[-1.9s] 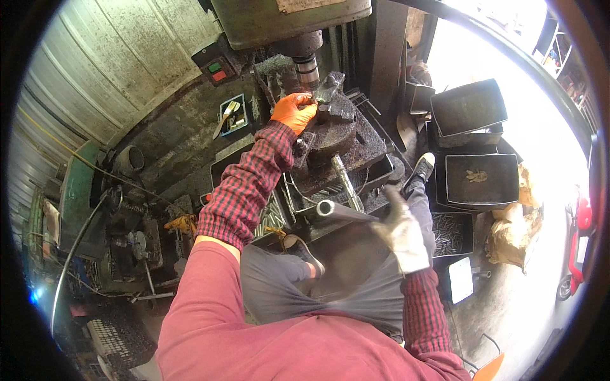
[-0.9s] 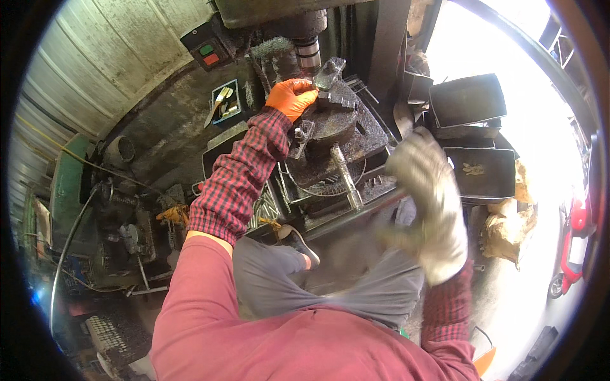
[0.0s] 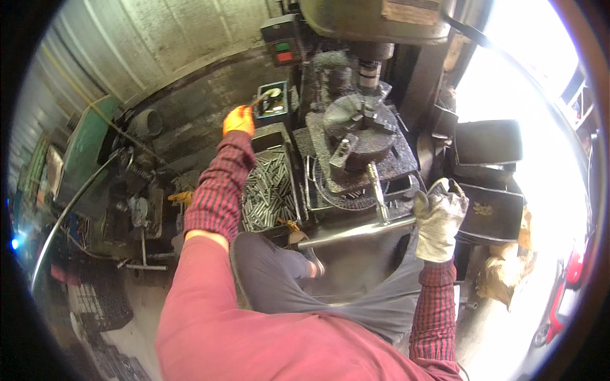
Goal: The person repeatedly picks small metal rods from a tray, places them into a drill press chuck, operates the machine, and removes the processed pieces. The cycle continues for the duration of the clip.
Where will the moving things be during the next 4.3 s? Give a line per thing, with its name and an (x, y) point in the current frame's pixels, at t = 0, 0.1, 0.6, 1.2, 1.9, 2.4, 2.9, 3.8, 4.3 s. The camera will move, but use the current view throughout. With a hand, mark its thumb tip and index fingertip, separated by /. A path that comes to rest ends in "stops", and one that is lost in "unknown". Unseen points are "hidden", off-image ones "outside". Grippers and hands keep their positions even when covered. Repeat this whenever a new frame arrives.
small wooden-handled brush: (259, 100) (279, 102) (324, 99) (261, 103) stops
long steel drill press feed lever: (548, 100) (548, 100) (548, 100) (548, 100) (540, 138) (533, 137) (526, 136) (520, 149) (517, 150)
left hand: (250, 109)/(246, 106) (260, 114)/(260, 112) (299, 107)/(302, 104) (258, 117)/(241, 105) (246, 183)/(241, 183) (250, 189)/(250, 191) (258, 196)/(254, 195) (256, 195)/(253, 195) (256, 191)/(253, 190)

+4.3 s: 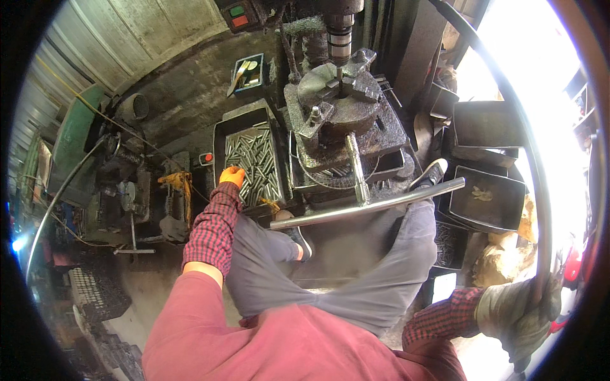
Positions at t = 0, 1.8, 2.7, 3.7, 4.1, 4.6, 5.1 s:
long steel drill press feed lever: (522, 124) (553, 135) (585, 115) (554, 65) hidden hidden hidden
small metal rod: hidden hidden hidden hidden (212, 158) (231, 148) (226, 150)
left hand: (241, 170)/(239, 169) (245, 169)/(245, 168) (249, 187)/(248, 183) (241, 171)/(241, 168) (214, 156)/(215, 151) (234, 149)/(236, 147) (224, 148)/(224, 145)

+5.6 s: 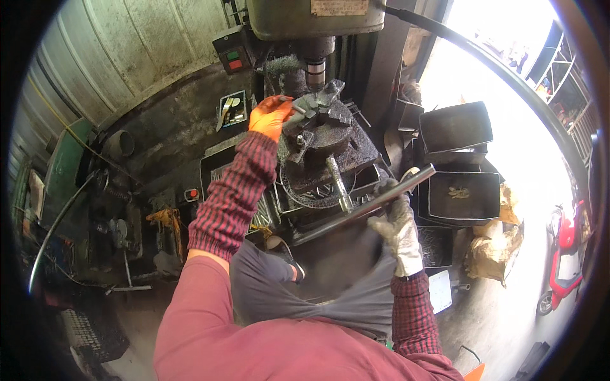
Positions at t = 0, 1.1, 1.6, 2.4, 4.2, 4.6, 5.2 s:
long steel drill press feed lever: (515, 81) (515, 81) (515, 81) (515, 81) (483, 102) (483, 107) (478, 120)
small metal rod: (296, 109) (315, 103) (315, 104) (317, 110) stops
left hand: (287, 103)/(287, 99) (320, 107)/(315, 104) (318, 109)/(314, 106) (223, 126)/(215, 120) (211, 155)/(194, 150) (221, 194)/(211, 193) (239, 193)/(230, 191)
right hand: (372, 227)/(391, 187) (357, 230)/(362, 184) (337, 224)/(345, 206) (385, 185)/(401, 192) (581, 249)/(565, 259) (570, 252)/(555, 258) (561, 257)/(543, 258)

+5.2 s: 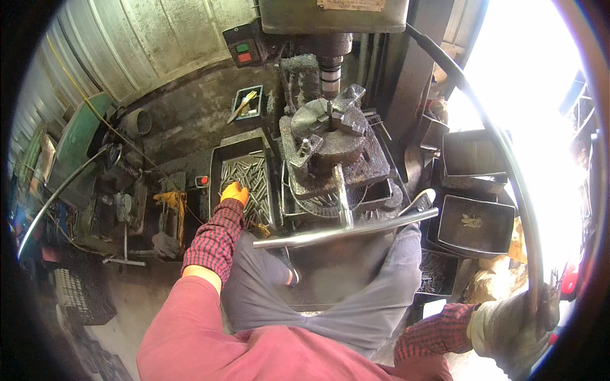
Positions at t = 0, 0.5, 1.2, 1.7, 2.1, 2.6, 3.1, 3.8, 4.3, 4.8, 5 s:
long steel drill press feed lever: (500, 148) (499, 152) (490, 154) (498, 153) (504, 148) (511, 150) (519, 149) (530, 148) (533, 141) (537, 120) (538, 112)
left hand: (246, 188)/(237, 184) (244, 189)/(236, 185) (243, 190)/(235, 185) (246, 189)/(238, 186) (246, 189)/(239, 185) (246, 189)/(240, 185) (247, 188)/(240, 185) (245, 189)/(239, 185) (241, 180)/(234, 175) (294, 246)/(295, 215) (301, 253)/(302, 230)

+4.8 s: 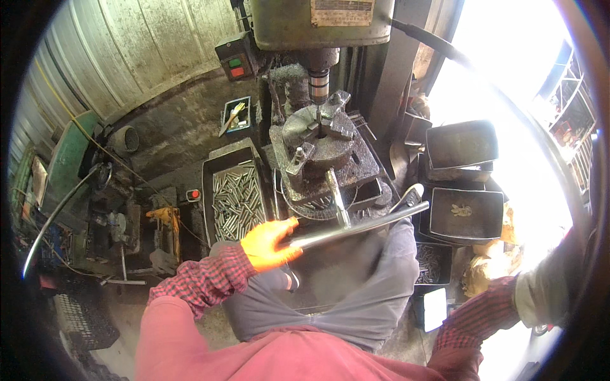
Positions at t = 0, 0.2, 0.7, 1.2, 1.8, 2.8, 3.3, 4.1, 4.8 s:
small metal rod: (319, 122) (319, 122) (319, 122) (316, 114) (315, 117) (246, 114) (302, 104) (318, 117) (318, 115)
left hand: (295, 250)/(294, 221) (302, 257)/(300, 235) (325, 247)/(322, 226) (322, 125)/(314, 119) (317, 122)/(312, 121) (242, 114)/(250, 112) (306, 108)/(304, 106) (318, 123)/(316, 121) (317, 122)/(316, 121)

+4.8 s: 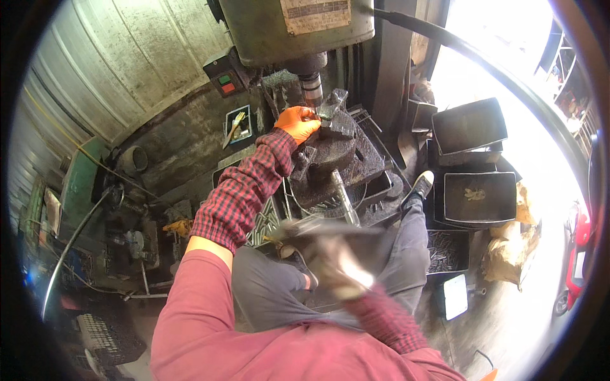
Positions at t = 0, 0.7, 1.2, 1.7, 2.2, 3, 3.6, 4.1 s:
small wooden-handled brush: (234, 129) (234, 129) (234, 129) (234, 129) (233, 129) (227, 123) (231, 135) (290, 122)
left hand: (318, 124)/(316, 123) (317, 125)/(315, 117) (285, 216)/(291, 210) (293, 246)/(292, 257) (235, 144)/(220, 132) (218, 123)/(217, 122) (220, 134)/(218, 135) (269, 132)/(272, 123)
right hand: (302, 243)/(287, 229) (310, 243)/(300, 247) (392, 194)/(412, 193) (386, 193)/(410, 195) (389, 189)/(413, 195) (389, 190)/(414, 191) (389, 190)/(412, 191) (389, 188)/(410, 196)

